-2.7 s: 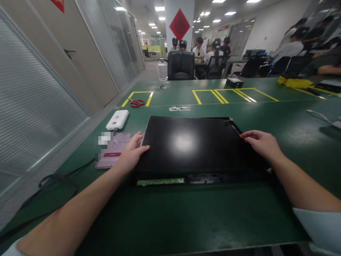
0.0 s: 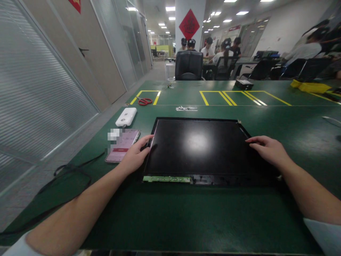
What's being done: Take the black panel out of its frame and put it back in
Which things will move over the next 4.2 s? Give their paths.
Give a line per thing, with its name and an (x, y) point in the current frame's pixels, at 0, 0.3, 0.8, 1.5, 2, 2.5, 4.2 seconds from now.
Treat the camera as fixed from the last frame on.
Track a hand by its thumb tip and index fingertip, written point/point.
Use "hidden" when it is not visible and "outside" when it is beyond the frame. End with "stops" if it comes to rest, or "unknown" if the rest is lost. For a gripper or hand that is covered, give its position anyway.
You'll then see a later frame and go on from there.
left hand: (152, 148)/(155, 136) (150, 143)/(147, 131) (154, 144)/(149, 134) (157, 145)/(160, 139) (155, 144)/(158, 139) (155, 144)/(161, 142) (164, 153)/(162, 142)

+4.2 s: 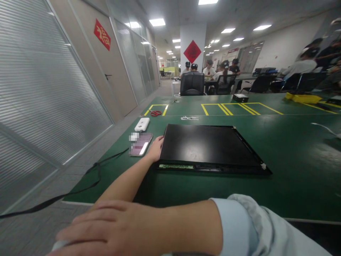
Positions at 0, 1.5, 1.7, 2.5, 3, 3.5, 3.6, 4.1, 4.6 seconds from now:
black display panel: (205, 144) (195, 146) (195, 146) (199, 146) (197, 148) (201, 146) stops
left hand: (171, 149)/(170, 142) (318, 246)/(336, 253) (296, 232)/(331, 244) (169, 143)/(166, 138) (166, 139)/(165, 137) (167, 139)/(165, 133) (166, 137)/(163, 131) stops
right hand: outside (222, 127)/(235, 123) (225, 125)/(239, 122) (233, 144)/(236, 136) (231, 140)/(235, 137) (241, 142)/(237, 138) stops

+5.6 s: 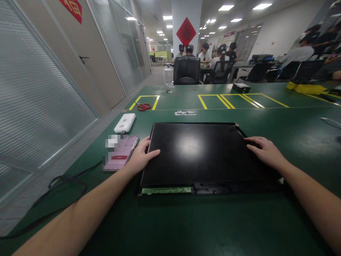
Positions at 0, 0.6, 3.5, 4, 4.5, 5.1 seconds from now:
black display panel: (200, 153) (200, 152) (291, 132) (267, 131) (242, 131) (218, 150)
left hand: (160, 150)/(159, 144) (160, 150)/(158, 143) (163, 158)/(165, 153) (162, 158)/(166, 150) (161, 151)/(158, 136) (148, 138)/(150, 133)
right hand: (247, 145)/(243, 141) (247, 145)/(243, 141) (307, 151)/(314, 145) unknown

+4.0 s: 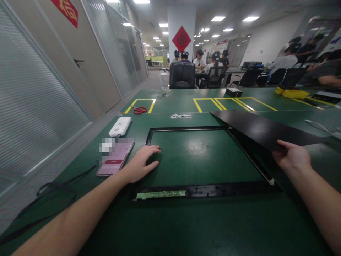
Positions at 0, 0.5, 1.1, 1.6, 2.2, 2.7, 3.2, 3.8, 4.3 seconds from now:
black display panel: (256, 134) (234, 134) (211, 152) (208, 152) (207, 151) (206, 152) (207, 152) (204, 154) (201, 154)
left hand: (158, 161)/(162, 153) (156, 155)/(154, 139) (144, 142)/(146, 136) (148, 144)/(149, 138) (150, 146)/(151, 140) (153, 150)/(154, 142) (154, 153)/(154, 144) (156, 155)/(156, 147) (156, 156)/(156, 147)

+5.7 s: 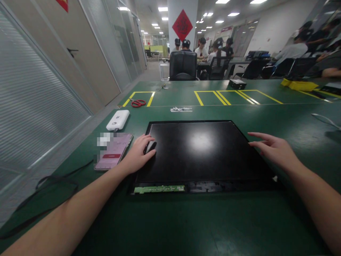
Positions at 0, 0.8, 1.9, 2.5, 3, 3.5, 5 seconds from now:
left hand: (155, 150)/(155, 142) (154, 150)/(156, 143) (144, 146)/(150, 142) (143, 146)/(150, 146) (143, 146)/(150, 145) (143, 146)/(150, 145) (144, 146)/(146, 134)
right hand: (251, 143)/(247, 136) (243, 146)/(239, 141) (248, 144)/(241, 138) (248, 143)/(241, 139) (248, 143)/(240, 139) (248, 143)/(241, 140) (248, 142)/(243, 138)

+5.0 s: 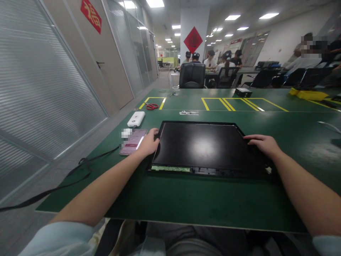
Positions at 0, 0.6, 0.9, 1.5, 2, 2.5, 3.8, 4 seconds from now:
left hand: (157, 139)/(159, 130) (158, 140)/(159, 129) (158, 137)/(156, 129) (159, 135)/(155, 128) (162, 137)/(161, 132) (164, 136)/(161, 137) (167, 140)/(162, 135) (166, 139)/(160, 135)
right hand: (249, 142)/(245, 139) (247, 144)/(242, 135) (247, 145)/(241, 136) (247, 145)/(241, 139) (247, 144)/(240, 139) (246, 144)/(240, 140) (248, 138)/(247, 135) (266, 128)/(247, 129)

